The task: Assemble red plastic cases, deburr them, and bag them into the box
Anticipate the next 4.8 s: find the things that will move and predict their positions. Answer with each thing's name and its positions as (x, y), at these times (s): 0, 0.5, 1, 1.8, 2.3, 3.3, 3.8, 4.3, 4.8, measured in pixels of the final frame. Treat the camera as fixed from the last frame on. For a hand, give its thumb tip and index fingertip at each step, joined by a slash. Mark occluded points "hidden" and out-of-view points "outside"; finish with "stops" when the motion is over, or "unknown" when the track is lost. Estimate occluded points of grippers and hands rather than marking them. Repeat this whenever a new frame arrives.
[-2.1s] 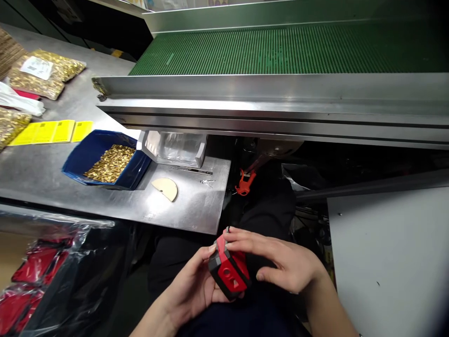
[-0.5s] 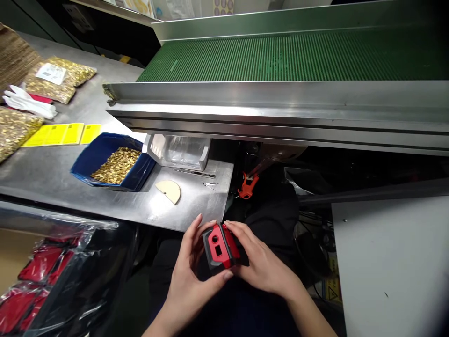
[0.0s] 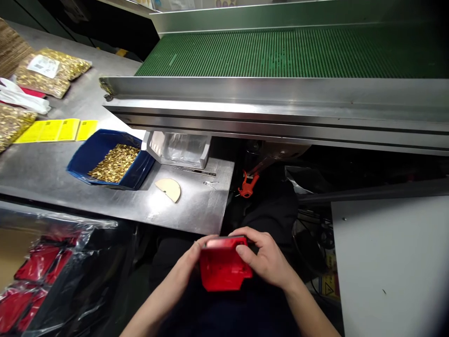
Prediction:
red and black plastic case: (224, 264) (216, 310) (229, 319) (233, 321) (231, 319) (231, 331) outside (230, 333) (222, 327)
left hand: (197, 235)/(222, 242) (199, 297)/(235, 275) (208, 313)/(233, 267) (213, 308)/(234, 267) (212, 303)/(233, 266) unknown
right hand: (235, 252)/(228, 243) (226, 245)/(217, 251) (240, 260)/(222, 274) (247, 257)/(234, 274) (243, 258)/(231, 273) (245, 276)/(233, 290) (246, 275)/(233, 291) (241, 258)/(239, 257) (246, 235)/(240, 251)

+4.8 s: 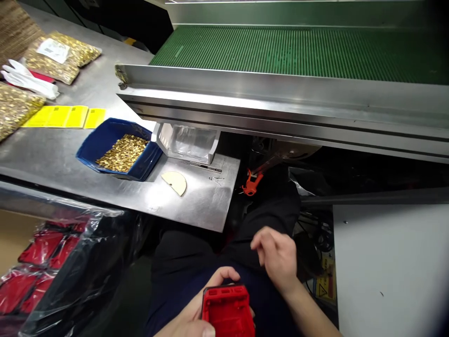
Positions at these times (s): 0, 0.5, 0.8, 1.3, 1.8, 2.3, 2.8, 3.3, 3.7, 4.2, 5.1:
red and black plastic case: (229, 315) (223, 320) (219, 310) (226, 294) (227, 295) (232, 308) (225, 309) (231, 311) (232, 312) (232, 315) (197, 307)
metal nail clipper: (215, 179) (214, 182) (226, 201) (228, 270) (227, 271) (225, 218) (236, 226) (232, 275) (230, 275) (245, 248) (203, 201)
left hand: (213, 331)/(238, 279) (204, 303)/(234, 281) (195, 322)/(227, 265) (237, 315)/(241, 267) (243, 317)/(247, 275) (222, 310)/(230, 263) (209, 303)/(227, 259) (223, 310)/(240, 265) (225, 310)/(241, 262) (224, 308)/(240, 266) (170, 281)/(209, 253)
right hand: (253, 230)/(246, 245) (216, 184)/(214, 181) (227, 204)/(225, 202) (232, 283)/(229, 276) (233, 282)/(227, 279) (226, 223)/(226, 218) (235, 235)/(236, 227) (240, 286)/(232, 278) (240, 284)/(230, 280) (249, 256)/(245, 250) (198, 203)/(202, 197)

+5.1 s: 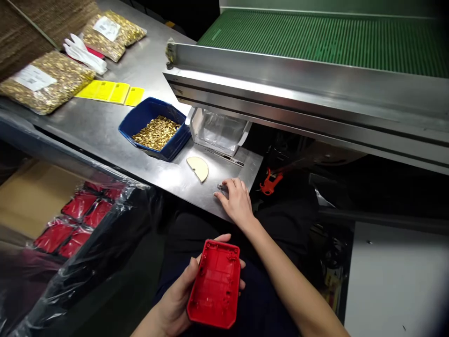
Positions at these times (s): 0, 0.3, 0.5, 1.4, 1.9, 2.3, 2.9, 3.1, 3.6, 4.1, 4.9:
red and black plastic case: (215, 284) (202, 273) (200, 270) (215, 241) (221, 240) (248, 241) (234, 282) (229, 277) stops
cream half-round pad: (199, 168) (196, 165) (193, 163) (263, 279) (242, 252) (242, 245) (242, 234) (252, 228) (253, 294) (231, 300) (246, 299)
left hand: (195, 254)/(227, 238) (183, 241)/(215, 231) (182, 245)/(208, 230) (205, 219)/(218, 217) (218, 221)/(222, 226) (216, 224)/(233, 224) (223, 242)/(241, 249) (225, 240)/(237, 236) (221, 236)/(237, 236) (224, 239)/(238, 244) (230, 239)/(241, 246)
right hand: (218, 190)/(222, 185) (197, 175)/(202, 162) (196, 173)/(196, 166) (270, 286)/(265, 283) (232, 256)/(231, 251) unknown

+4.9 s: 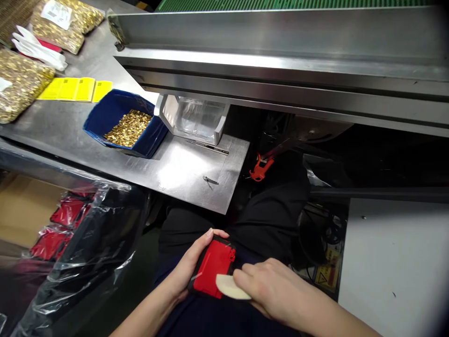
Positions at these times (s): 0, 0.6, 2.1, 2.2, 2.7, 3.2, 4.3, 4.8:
red and black plastic case: (213, 267) (212, 268) (207, 269) (207, 269) (205, 269) (208, 267) (204, 272) (205, 272)
cream half-round pad: (232, 287) (223, 290) (232, 269) (220, 288) (230, 275) (234, 263) (223, 269) (213, 289)
left hand: (212, 231)/(226, 237) (210, 232)/(222, 237) (204, 232)/(217, 238) (204, 233)/(218, 238) (201, 231)/(216, 237) (205, 231)/(218, 237) (201, 233)/(216, 242) (201, 234)/(216, 243)
right hand: (244, 292)/(243, 289) (239, 294)/(240, 288) (231, 279)/(234, 278) (229, 288)/(234, 283) (232, 282)/(236, 276) (235, 278)/(240, 273) (225, 285)/(231, 278) (224, 296)/(228, 292)

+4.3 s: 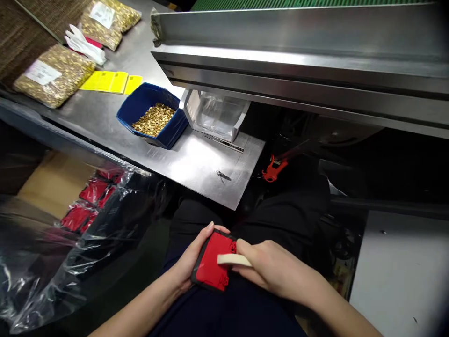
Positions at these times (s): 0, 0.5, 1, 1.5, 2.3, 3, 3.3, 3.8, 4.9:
red and black plastic case: (215, 260) (216, 260) (213, 260) (213, 257) (212, 257) (210, 256) (211, 257) (210, 258) (197, 239)
cream half-round pad: (234, 260) (223, 277) (235, 271) (225, 262) (235, 276) (232, 272) (235, 263) (229, 260) (218, 190)
left hand: (214, 224)/(227, 234) (215, 224)/(227, 236) (214, 223)/(226, 234) (216, 223)/(227, 233) (212, 222)/(225, 230) (211, 221)/(224, 230) (211, 222)/(224, 231) (210, 224)/(224, 233) (193, 214)/(208, 222)
right hand: (234, 275)/(241, 270) (232, 285)/(237, 282) (231, 279)/(239, 275) (229, 274)/(238, 269) (234, 285)/(241, 278) (228, 274)/(236, 271) (230, 271)/(237, 269) (227, 273)/(225, 269) (209, 192)/(213, 196)

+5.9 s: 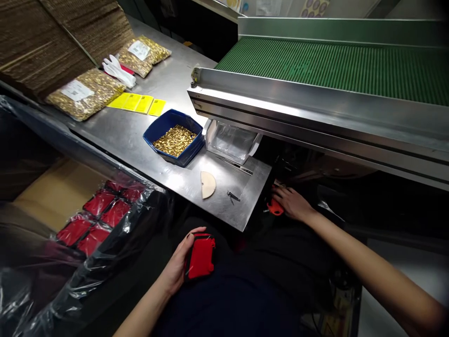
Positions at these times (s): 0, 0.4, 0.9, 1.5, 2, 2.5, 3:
red and black plastic case: (201, 256) (208, 257) (207, 259) (210, 257) (189, 263) (221, 225) (236, 200)
orange air blow gun: (276, 205) (245, 268) (245, 278) (254, 243) (265, 257) (274, 190) (272, 191)
left hand: (196, 233)/(204, 229) (212, 236)/(212, 231) (213, 245)/(215, 232) (210, 274)/(228, 232) (196, 238)/(205, 232) (220, 213)/(221, 205) (232, 188)/(230, 184)
right hand: (283, 205)/(271, 197) (253, 271)/(256, 264) (246, 283)/(260, 278) (254, 259)/(267, 250) (280, 256)/(273, 250) (276, 192)/(274, 183) (275, 193)/(273, 183)

